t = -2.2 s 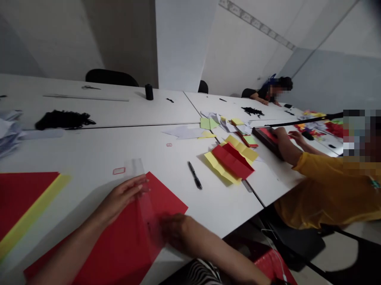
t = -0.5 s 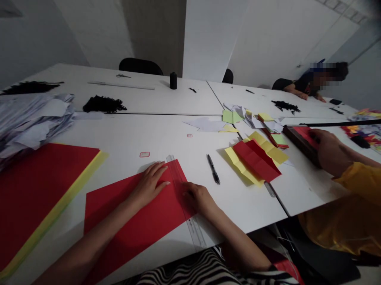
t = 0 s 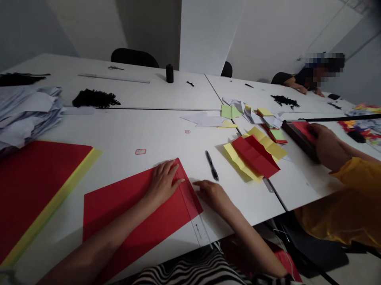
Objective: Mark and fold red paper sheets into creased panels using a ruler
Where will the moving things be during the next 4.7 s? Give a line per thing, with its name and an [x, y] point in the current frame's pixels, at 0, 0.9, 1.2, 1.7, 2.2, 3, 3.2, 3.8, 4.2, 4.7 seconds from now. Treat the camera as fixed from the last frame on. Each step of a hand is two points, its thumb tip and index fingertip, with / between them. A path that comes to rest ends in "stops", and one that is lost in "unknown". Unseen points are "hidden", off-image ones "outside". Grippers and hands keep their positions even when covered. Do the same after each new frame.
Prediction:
black pen: [212, 165] [208, 155] [213, 152] [214, 148] [214, 147] [214, 148] [214, 148] [213, 147] stops
right hand: [198, 190]/[193, 184] [209, 151]/[206, 147] [209, 151]/[210, 144] [210, 147]/[210, 145] [210, 146]/[209, 144] [210, 147]/[209, 145] [210, 148]/[209, 145] [209, 147]/[208, 145] [209, 148]/[208, 145] [206, 149]/[204, 147]

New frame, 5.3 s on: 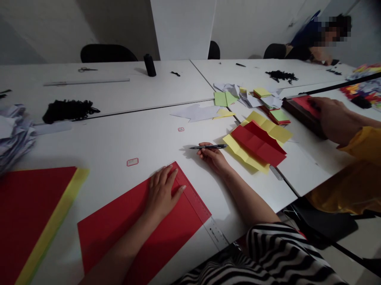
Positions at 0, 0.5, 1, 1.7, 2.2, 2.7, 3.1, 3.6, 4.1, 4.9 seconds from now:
black pen: [208, 147] [208, 147] [208, 145] [210, 143] [199, 163] [201, 163] [202, 162] [202, 161] [201, 164] [201, 165]
right hand: [203, 150]/[201, 145] [203, 150]/[201, 145] [204, 147]/[202, 147] [206, 146]/[203, 149] [184, 174]/[188, 172] [187, 169]/[189, 170] [186, 171]/[192, 171] [186, 170]/[192, 169] [187, 172]/[195, 174] [186, 173]/[194, 174]

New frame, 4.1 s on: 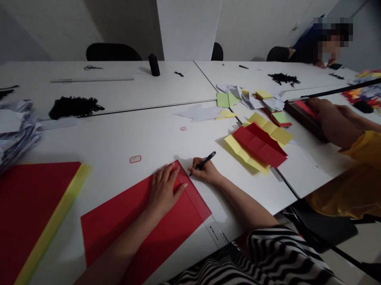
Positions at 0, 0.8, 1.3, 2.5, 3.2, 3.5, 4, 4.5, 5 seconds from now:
red paper sheet: [142, 223] [142, 223] [142, 223] [124, 211] stops
clear plastic ruler: [197, 202] [197, 202] [197, 202] [183, 195] [192, 210] [194, 210] [198, 212] stops
black pen: [203, 163] [202, 164] [203, 163] [198, 196] [207, 233] [215, 234] [225, 240] stops
left hand: [184, 183]/[180, 168] [184, 183]/[180, 168] [184, 183]/[180, 168] [166, 170]/[163, 159] [162, 165]/[161, 156] [170, 175]/[169, 163] [171, 178]/[170, 165] [182, 186]/[180, 176] [182, 187]/[181, 177]
right hand: [189, 170]/[197, 172] [188, 171]/[196, 173] [189, 168]/[197, 171] [185, 193]/[178, 190] [196, 222]/[187, 217] [203, 223]/[193, 218] [212, 230]/[201, 225] [210, 232]/[201, 225] [211, 234]/[201, 227]

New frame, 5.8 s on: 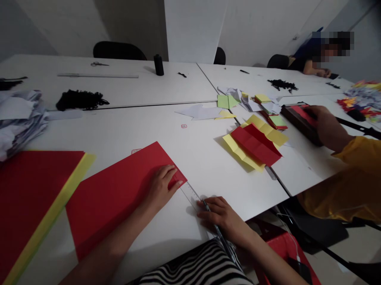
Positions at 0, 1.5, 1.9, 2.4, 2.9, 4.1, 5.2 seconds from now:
black pen: [218, 231] [218, 230] [221, 206] [188, 156] [190, 157] [190, 157] [208, 215]
left hand: [179, 179]/[179, 170] [180, 180]/[179, 170] [181, 181]/[179, 172] [179, 181]/[179, 172] [179, 181]/[179, 172] [180, 181]/[179, 173] [148, 180]/[146, 168]
right hand: [205, 222]/[197, 216] [205, 221]/[196, 216] [205, 201]/[196, 193] [174, 159]/[178, 159] [177, 161]/[184, 163] [177, 160]/[184, 162] [209, 207]/[198, 199]

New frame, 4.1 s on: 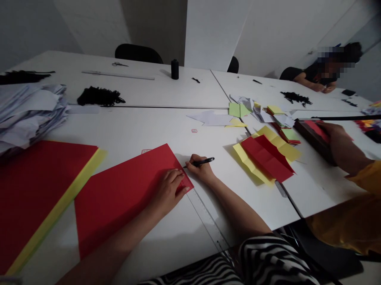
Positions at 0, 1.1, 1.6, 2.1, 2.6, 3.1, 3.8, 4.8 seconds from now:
red paper sheet: [130, 197] [130, 197] [130, 197] [142, 192] [152, 189] [133, 206] stops
clear plastic ruler: [200, 210] [204, 204] [230, 186] [245, 184] [229, 202] [208, 217] stops
black pen: [199, 162] [213, 225] [230, 199] [244, 195] [234, 207] [206, 232] [210, 231] [209, 231]
left hand: [187, 186]/[188, 177] [157, 182]/[155, 169] unknown
right hand: [187, 164]/[193, 167] [214, 217]/[204, 207] [242, 198]/[234, 187] [250, 195]/[246, 184] [239, 205]/[232, 197] [211, 222]/[202, 215] [215, 224]/[204, 216] [214, 222]/[203, 215]

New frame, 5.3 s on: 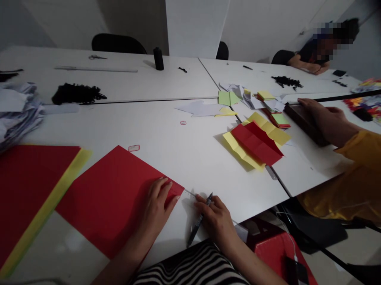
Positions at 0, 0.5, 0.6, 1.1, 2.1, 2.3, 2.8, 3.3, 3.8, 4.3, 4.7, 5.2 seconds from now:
black pen: [200, 219] [200, 220] [200, 220] [202, 218] [205, 166] [182, 163] [180, 165] [180, 165] [180, 165] [181, 161] [202, 189] [208, 226]
left hand: [177, 195]/[174, 184] [176, 194]/[174, 184] [176, 194]/[174, 184] [176, 195]/[174, 184] [175, 196]/[174, 186] [175, 196]/[174, 186] [176, 197]/[175, 186] [176, 197]/[175, 186] [176, 197]/[175, 186] [176, 196]/[175, 186] [169, 195]/[172, 185] [149, 184]/[146, 173]
right hand: [205, 210]/[194, 205] [204, 211]/[194, 206] [204, 211]/[194, 206] [205, 210]/[194, 205] [190, 175]/[186, 173] [167, 172]/[169, 170] [162, 175]/[174, 174] [162, 175]/[174, 175] [162, 175]/[173, 174] [163, 170]/[173, 171] [186, 188]/[179, 187] [196, 218]/[185, 214]

